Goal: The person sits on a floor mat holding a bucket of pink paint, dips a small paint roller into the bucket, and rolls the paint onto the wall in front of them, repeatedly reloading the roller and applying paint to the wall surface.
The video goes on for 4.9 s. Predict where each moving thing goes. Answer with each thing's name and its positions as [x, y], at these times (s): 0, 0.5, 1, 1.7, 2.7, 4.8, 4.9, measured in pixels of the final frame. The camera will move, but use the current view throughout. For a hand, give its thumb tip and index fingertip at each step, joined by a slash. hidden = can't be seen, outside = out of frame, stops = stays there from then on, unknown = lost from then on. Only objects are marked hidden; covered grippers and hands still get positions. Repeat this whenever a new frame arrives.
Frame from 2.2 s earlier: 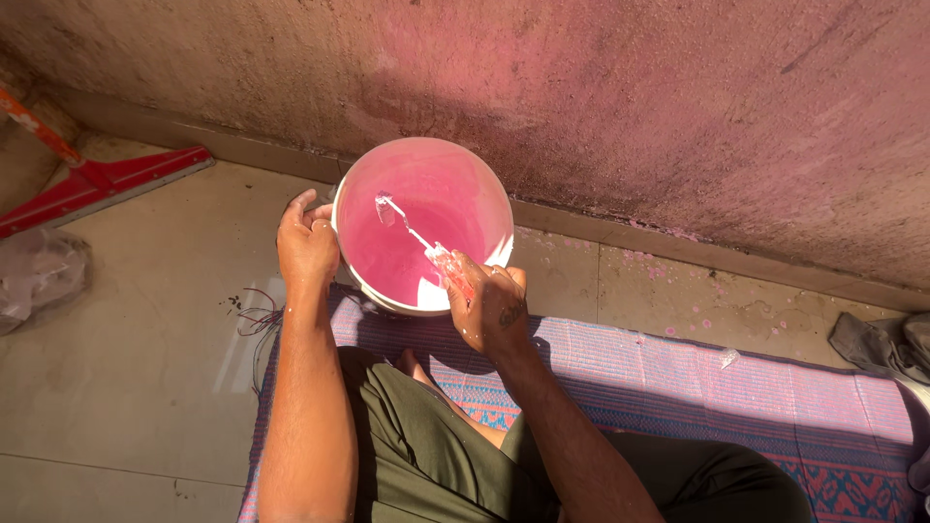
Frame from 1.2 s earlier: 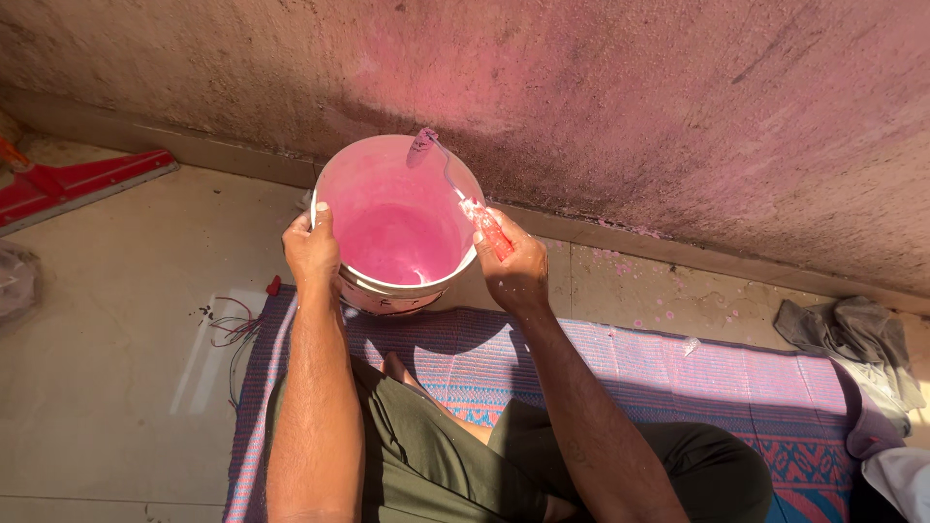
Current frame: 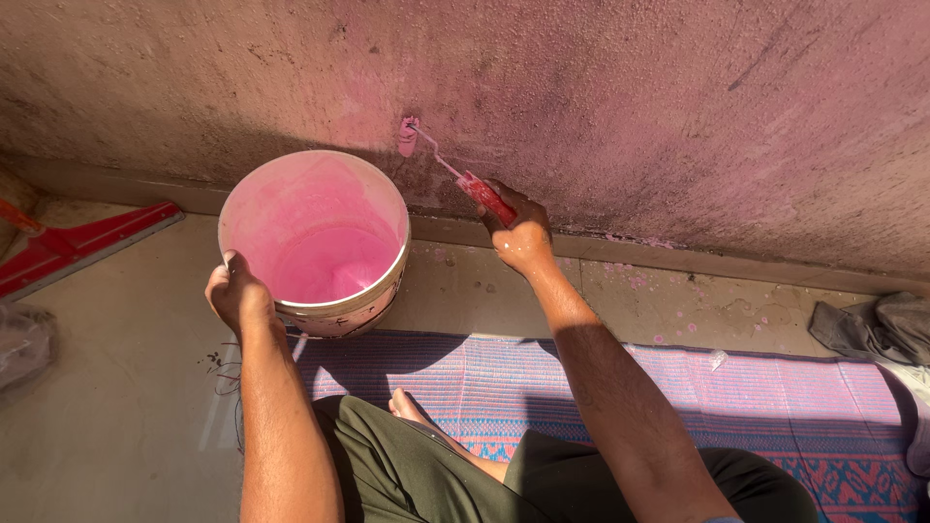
small red-handled paint roller: [461, 176] [523, 193] [600, 221] [443, 214] [472, 227] hidden hidden
left hand: [230, 252]/[253, 265] [228, 250]/[250, 264] [231, 251]/[213, 257] [251, 247]/[204, 249] [248, 247]/[209, 251] [235, 245]/[243, 245] [232, 246]/[242, 244]
right hand: [479, 208]/[486, 184] [542, 223]/[548, 201] [616, 249]/[624, 227] [463, 240]/[466, 217] [492, 251]/[500, 234] unknown

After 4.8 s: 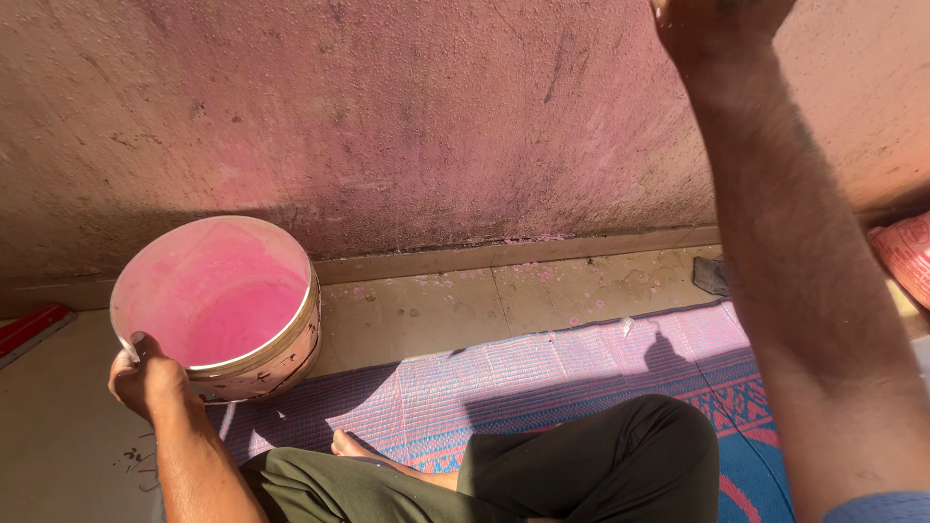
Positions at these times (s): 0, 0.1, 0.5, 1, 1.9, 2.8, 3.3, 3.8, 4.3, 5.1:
white bucket of pink paint: [218, 308] [217, 308] [215, 309] [214, 305] [217, 308] [259, 314] [286, 310] stops
small red-handled paint roller: hidden hidden [563, 102] [543, 174] [491, 126] [463, 211] [504, 169] [478, 102] [439, 143] [376, 210]
left hand: [139, 333]/[149, 331] [135, 334]/[147, 330] [137, 334]/[79, 344] [287, 299]/[250, 273] [328, 291]/[298, 284] [317, 311]/[314, 314] [320, 316]/[305, 306] [305, 318]/[295, 304] [300, 318]/[288, 301] [385, 250]/[380, 252]

